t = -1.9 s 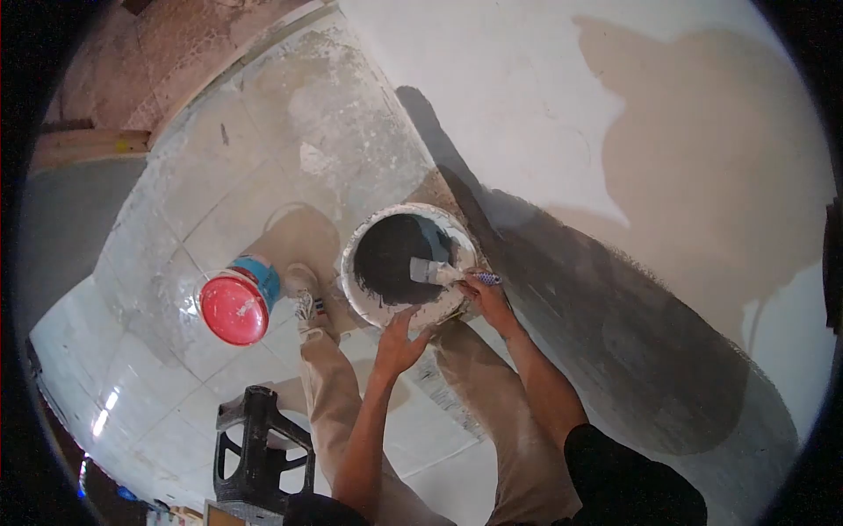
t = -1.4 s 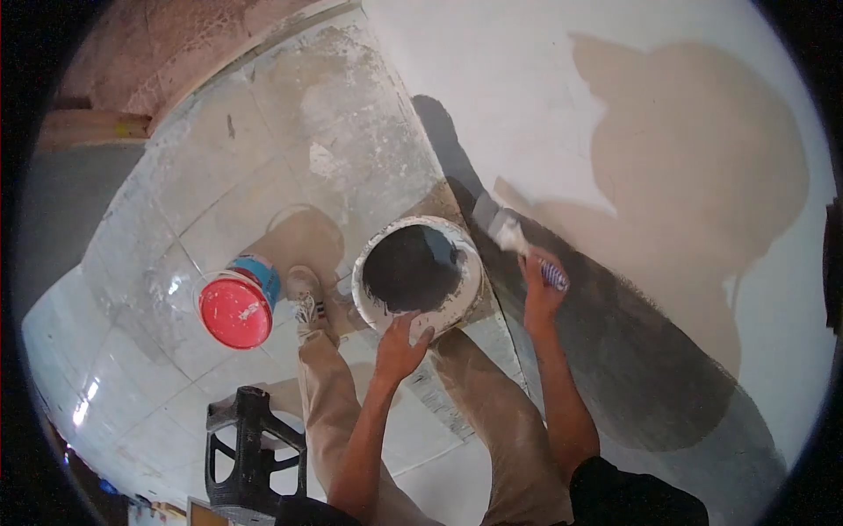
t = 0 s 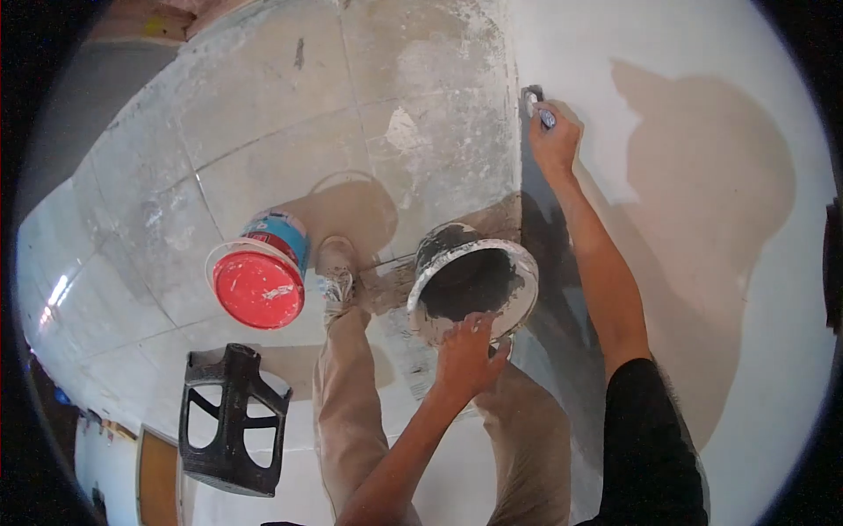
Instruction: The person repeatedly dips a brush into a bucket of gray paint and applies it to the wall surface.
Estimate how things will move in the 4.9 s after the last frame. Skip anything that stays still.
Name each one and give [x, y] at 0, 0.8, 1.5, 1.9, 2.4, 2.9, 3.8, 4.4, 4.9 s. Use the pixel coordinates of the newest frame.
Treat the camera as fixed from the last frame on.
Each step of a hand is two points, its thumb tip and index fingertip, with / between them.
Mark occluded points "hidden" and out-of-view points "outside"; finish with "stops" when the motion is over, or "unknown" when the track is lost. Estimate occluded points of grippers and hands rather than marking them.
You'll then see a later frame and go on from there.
paintbrush with blue and white handle: [539, 108] [533, 100] [570, 117] [547, 119] [536, 119] [529, 110] [536, 106] [536, 124] [557, 147]
left hand: [506, 345]/[489, 315] [509, 343]/[493, 313] [520, 339]/[504, 309] [521, 341]/[504, 311] [520, 340]/[502, 311] [518, 338]/[502, 309] [526, 337]/[509, 305] stops
right hand: [536, 112]/[537, 105] [526, 106]/[531, 98] [563, 120]/[566, 109] [543, 125]/[546, 118] [533, 124]/[537, 114] [525, 112]/[527, 103] [529, 109]/[534, 98] [534, 133]/[537, 122] [555, 158]/[559, 144]

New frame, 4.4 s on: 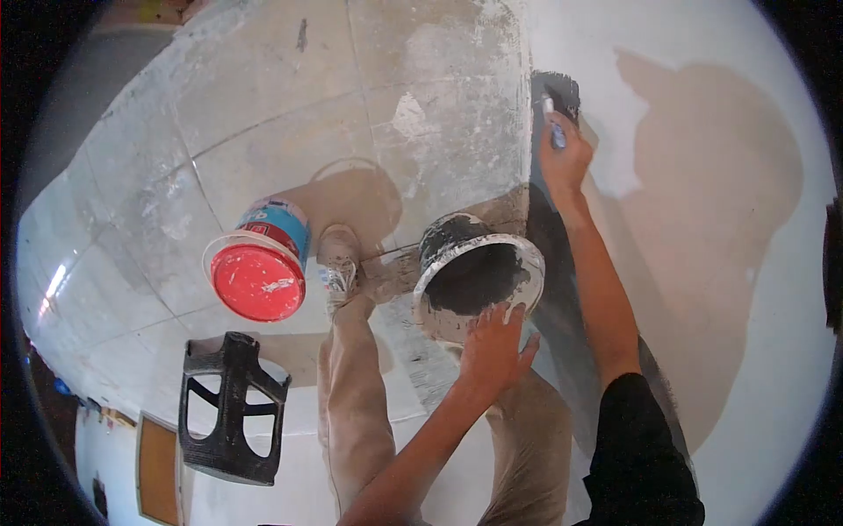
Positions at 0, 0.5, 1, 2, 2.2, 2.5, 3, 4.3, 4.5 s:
paintbrush with blue and white handle: [552, 118] [574, 144] [584, 149] [591, 153] [577, 158] [585, 133] [559, 109] [561, 100] [570, 94]
right hand: [550, 128]/[553, 116] [571, 156]/[576, 141] [579, 158]/[582, 145] [583, 160]/[588, 150] [574, 163]/[578, 151] [579, 143]/[582, 132] [556, 115]/[559, 108] [553, 106]/[559, 94] [559, 99]/[563, 90]

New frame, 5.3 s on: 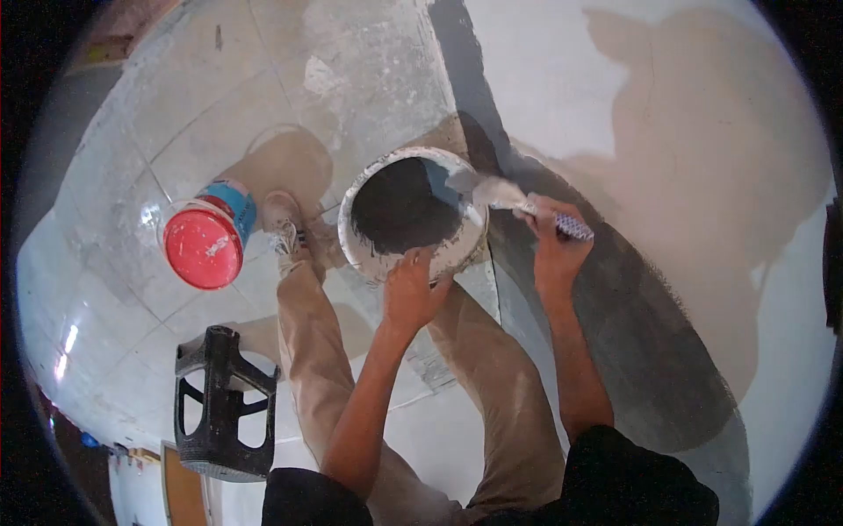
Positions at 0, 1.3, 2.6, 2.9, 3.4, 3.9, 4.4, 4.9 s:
paintbrush with blue and white handle: [516, 201] outside [433, 7] [451, 6] [454, 28] [444, 28] [449, 22] [459, 37]
paint-crusted open bucket of gray paint: [412, 217] [375, 182] [375, 180] [382, 182] [390, 187] stops
left hand: [447, 272]/[431, 248] [425, 226]/[405, 199] [423, 219]/[406, 193] [428, 227]/[410, 199] [434, 235]/[414, 206] [436, 236]/[418, 209] [431, 231]/[415, 203] [435, 236]/[417, 207]
right hand: [533, 210]/[537, 201] outside [431, 14]/[433, 4] [449, 10]/[450, 1] [451, 35]/[452, 27] [445, 42]/[442, 24] [443, 40]/[444, 24] [458, 45]/[458, 37]

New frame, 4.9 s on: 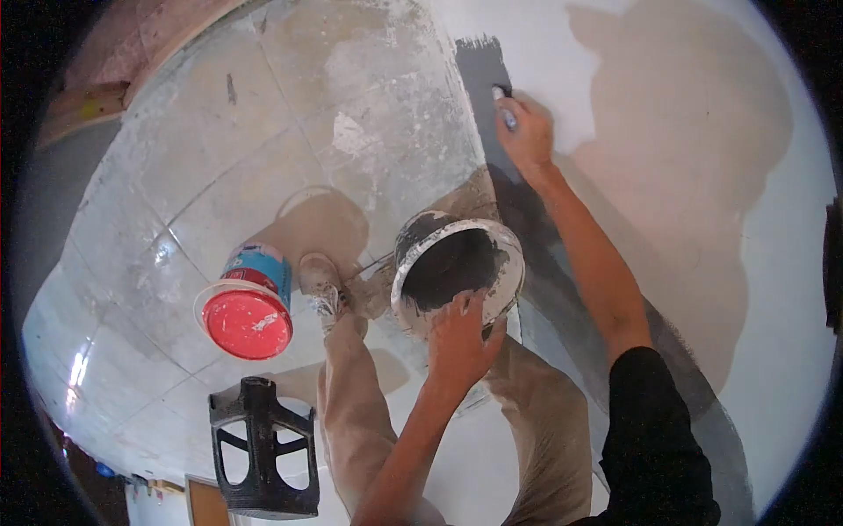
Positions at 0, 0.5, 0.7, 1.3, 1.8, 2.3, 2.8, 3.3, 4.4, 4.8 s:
paintbrush with blue and white handle: [503, 105] [512, 122] [511, 141] [505, 125] [510, 138] [540, 151] [510, 156] [508, 128] [467, 271] [469, 263]
paint-crusted open bucket of gray paint: [458, 274] [457, 273] [458, 273] [461, 273] [463, 275] [464, 277] [466, 279] [466, 281] [469, 294] [466, 294]
left hand: [500, 322]/[479, 292] [500, 319]/[478, 289] [499, 318]/[479, 289] [503, 316]/[483, 288] [502, 319]/[482, 290] [502, 325]/[484, 296] [505, 328]/[486, 300] [504, 329]/[486, 301] [455, 338]/[412, 321] [457, 340]/[427, 319]
right hand: [503, 115]/[502, 105] [507, 134]/[506, 121] [510, 157]/[509, 143] [502, 140]/[500, 126] [504, 156]/[507, 139] [532, 159]/[535, 147] [506, 166]/[509, 154] [507, 141]/[505, 129] [470, 276]/[469, 269] [467, 266]/[466, 261]

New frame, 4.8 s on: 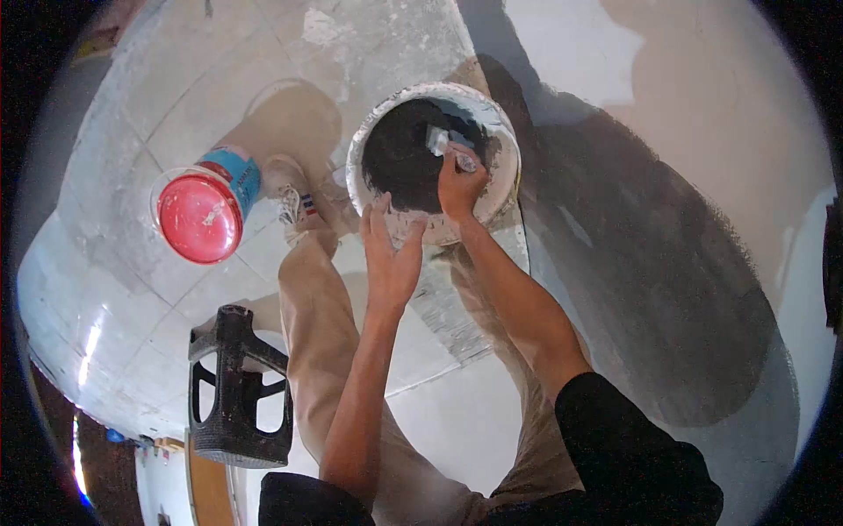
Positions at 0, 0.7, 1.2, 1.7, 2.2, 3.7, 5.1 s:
paintbrush with blue and white handle: [449, 147] [444, 148] [425, 149] [484, 170] [470, 169] outside outside
paint-crusted open bucket of gray paint: [433, 164] [428, 161] [426, 159] [435, 163] [447, 172] [385, 66] [398, 62]
left hand: [420, 223]/[385, 199] [413, 212]/[387, 190] [411, 208]/[383, 186] [406, 230]/[381, 206] [440, 231]/[411, 191] [413, 86]/[392, 67] [428, 82]/[407, 62]
right hand: [447, 150]/[446, 146] [444, 146]/[442, 143] [427, 156]/[428, 146] [490, 175]/[491, 172] [482, 175]/[476, 170] outside outside

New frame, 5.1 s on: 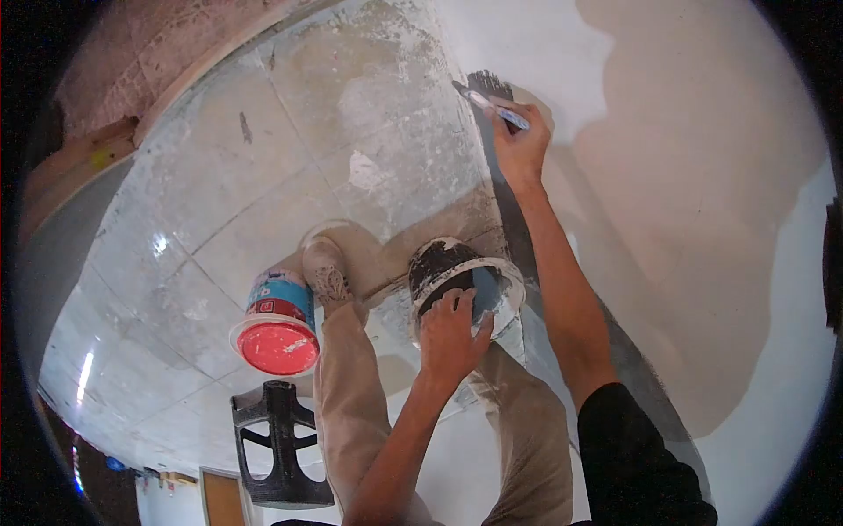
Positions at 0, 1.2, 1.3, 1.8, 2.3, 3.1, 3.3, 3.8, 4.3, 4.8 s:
paintbrush with blue and white handle: [490, 105] [504, 100] [497, 109] [491, 94] [477, 96] [496, 102] [486, 109] [487, 88] [486, 90] [486, 96]
right hand: [489, 113]/[495, 105] [495, 114]/[499, 99] [488, 121]/[491, 104] [484, 104]/[487, 90] [474, 109]/[478, 92] [492, 115]/[492, 103] [490, 121]/[490, 108] [483, 102]/[485, 86] [484, 105]/[485, 89] [480, 108]/[481, 96]

